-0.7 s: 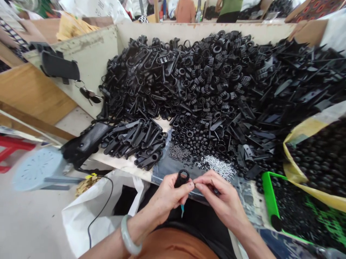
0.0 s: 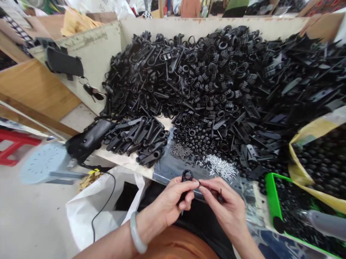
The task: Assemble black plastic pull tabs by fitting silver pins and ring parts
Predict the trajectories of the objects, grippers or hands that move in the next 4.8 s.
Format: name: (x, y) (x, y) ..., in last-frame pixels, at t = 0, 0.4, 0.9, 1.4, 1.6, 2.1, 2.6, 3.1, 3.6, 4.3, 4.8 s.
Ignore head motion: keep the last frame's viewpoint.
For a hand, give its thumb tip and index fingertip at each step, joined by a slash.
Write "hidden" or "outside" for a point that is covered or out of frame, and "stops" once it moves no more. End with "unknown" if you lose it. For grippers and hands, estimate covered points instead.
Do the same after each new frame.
black plastic pull tab: (186, 183) (187, 192) (188, 185) (190, 184) (188, 182) (184, 179) (185, 179) (186, 180) (180, 177) (191, 173) (189, 177)
small awl with dark handle: (216, 194) (212, 195) (206, 194) (203, 198) (202, 199) hidden hidden hidden hidden hidden hidden
flat black plastic cover plate: hidden hidden hidden hidden hidden hidden hidden hidden (245, 170) (214, 171) (201, 186)
left hand: (201, 183)/(193, 187) (194, 200)/(196, 190) (190, 201)/(192, 193) (195, 188)/(194, 193) (192, 185)/(191, 193) (191, 181)/(189, 187) (190, 180)/(189, 187) (189, 181)/(187, 186) (189, 178)/(186, 175) (201, 169)/(194, 166) (198, 177)/(194, 169)
right hand: (202, 188)/(199, 184) (200, 189)/(196, 184) (199, 187)/(193, 187) (199, 192)/(191, 191) (198, 194)/(189, 189) (209, 196)/(196, 180) (204, 193)/(190, 185) (204, 197)/(189, 185) (240, 172)/(240, 167) (225, 175)/(227, 179) (206, 195)/(200, 184)

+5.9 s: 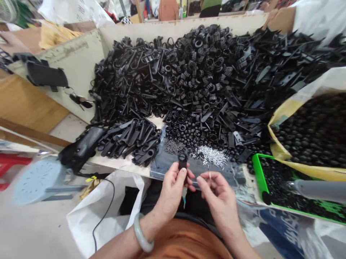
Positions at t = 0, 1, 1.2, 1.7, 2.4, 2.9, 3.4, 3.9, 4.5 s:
black plastic pull tab: (183, 164) (175, 175) (166, 160) (131, 127) hidden hidden hidden hidden hidden
black plastic pull tab: hidden hidden hidden hidden hidden hidden hidden (164, 101) (190, 159)
small awl with dark handle: hidden hidden hidden (197, 114) (195, 116) (202, 121) (205, 125) (209, 135) (227, 147)
left hand: (190, 168)/(191, 168) (176, 183)/(181, 171) (163, 168)/(168, 158) (137, 128)/(136, 124) (167, 95)/(166, 97) (177, 105)/(174, 107) (171, 107)/(165, 118) (163, 113)/(166, 112) (200, 147)/(193, 144)
right hand: (196, 176)/(200, 176) (170, 176)/(171, 171) (160, 165)/(161, 159) (196, 118)/(194, 117) (197, 119)/(196, 121) (202, 123)/(199, 124) (203, 128)/(200, 126) (201, 135)/(199, 134) (209, 149)/(207, 145)

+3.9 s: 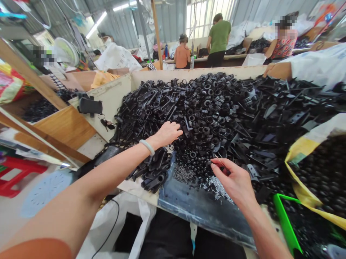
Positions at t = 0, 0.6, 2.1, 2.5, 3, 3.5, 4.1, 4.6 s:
black plastic pull tab: (177, 128) (203, 192) (199, 213) (199, 222) (189, 221) (188, 218) (187, 217) (176, 196)
small awl with dark handle: (222, 166) (242, 184) (227, 227) (222, 221) (209, 215) (204, 210) (203, 209) (204, 187)
ribbed black plastic ring: hidden (217, 181) (204, 208) (203, 218) (192, 214) (191, 210) hidden hidden
left hand: (176, 138)/(178, 138) (214, 181)/(205, 175) (205, 215)/(207, 208) (202, 223)/(210, 218) (194, 231)/(195, 220) (198, 224)/(194, 218) (196, 222)/(194, 219) (182, 195)/(180, 199)
right hand: (213, 166)/(211, 163) (222, 184)/(220, 179) (210, 218)/(207, 211) (207, 223)/(206, 204) (195, 213)/(191, 205) (196, 208)/(189, 203) (193, 212)/(188, 204) (196, 185)/(194, 188)

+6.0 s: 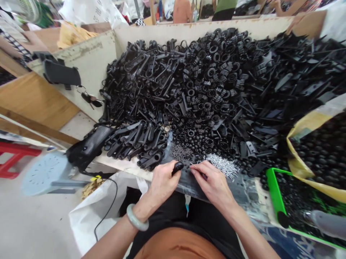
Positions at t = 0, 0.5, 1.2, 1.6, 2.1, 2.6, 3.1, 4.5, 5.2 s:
black plastic pull tab: (177, 168) (168, 175) (175, 177) (177, 180) (179, 185) (185, 194) (186, 190) (186, 181) (187, 182)
small awl with dark handle: (202, 173) (200, 175) (203, 179) (203, 184) (211, 189) (214, 187) (203, 193) hidden hidden
left hand: (178, 169)/(179, 174) (183, 174)/(181, 179) (189, 178)/(186, 182) (192, 181)/(187, 185) (195, 184)/(190, 188) (195, 202)/(195, 187) (194, 202)/(193, 191) (193, 182)/(192, 185) (194, 182)/(192, 185)
right hand: (194, 169)/(189, 170) (189, 173)/(186, 175) (190, 179)/(187, 180) (192, 183)/(188, 185) (197, 186)/(194, 184) (202, 186)/(201, 185) (195, 188)/(191, 184) (207, 196)/(195, 185) (205, 192)/(194, 185)

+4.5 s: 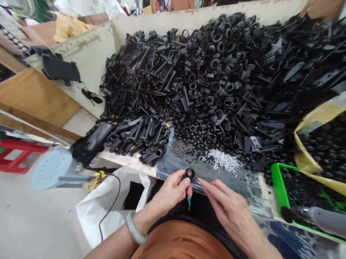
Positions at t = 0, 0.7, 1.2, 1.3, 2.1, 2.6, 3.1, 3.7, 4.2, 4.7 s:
black plastic pull tab: (188, 176) (189, 177) (188, 176) (188, 176) (188, 177) (184, 164) (193, 174) (187, 166) (194, 168) (196, 170)
small awl with dark handle: hidden hidden hidden hidden hidden (249, 139) (256, 147) (201, 187) (209, 193) (205, 193)
flat black plastic cover plate: hidden hidden hidden hidden hidden hidden (245, 141) (194, 176) (200, 180) (199, 181)
left hand: (194, 177)/(193, 179) (195, 177)/(194, 180) (198, 175)/(194, 180) (198, 175)/(194, 180) (195, 179)/(192, 182) (192, 166)/(191, 166) (193, 167)/(200, 165) (198, 163)/(192, 158) (204, 169)/(202, 165) (204, 168)/(204, 168)
right hand: (208, 191)/(196, 180) (207, 187)/(196, 180) (207, 186)/(195, 180) (207, 187)/(195, 180) (206, 190)/(196, 188) (242, 142)/(241, 143) (245, 142)/(243, 138) (204, 186)/(198, 172) (205, 189)/(199, 178) (203, 189)/(198, 176)

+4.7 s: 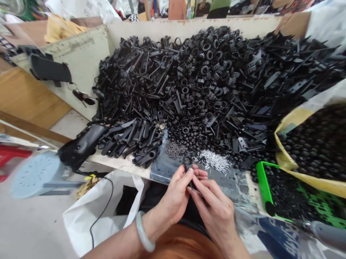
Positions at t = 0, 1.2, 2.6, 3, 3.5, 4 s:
black plastic pull tab: (188, 170) (128, 129) hidden hidden hidden hidden
black plastic pull tab: hidden hidden (183, 172) (186, 186) (187, 188) (187, 193)
small awl with dark handle: (197, 192) hidden (222, 166) (212, 187) (210, 187) hidden
ribbed black plastic ring: hidden hidden (207, 168) (193, 182) (192, 185) (190, 189)
left hand: (195, 168)/(196, 168) (129, 129)/(131, 126) (194, 174)/(185, 166) (188, 203)/(196, 182) (192, 197)/(197, 185) (195, 197)/(195, 194)
right hand: (195, 188)/(190, 176) (195, 119)/(188, 117) (211, 166)/(202, 160) (199, 182)/(193, 178) (198, 184)/(193, 181) (200, 190)/(191, 188)

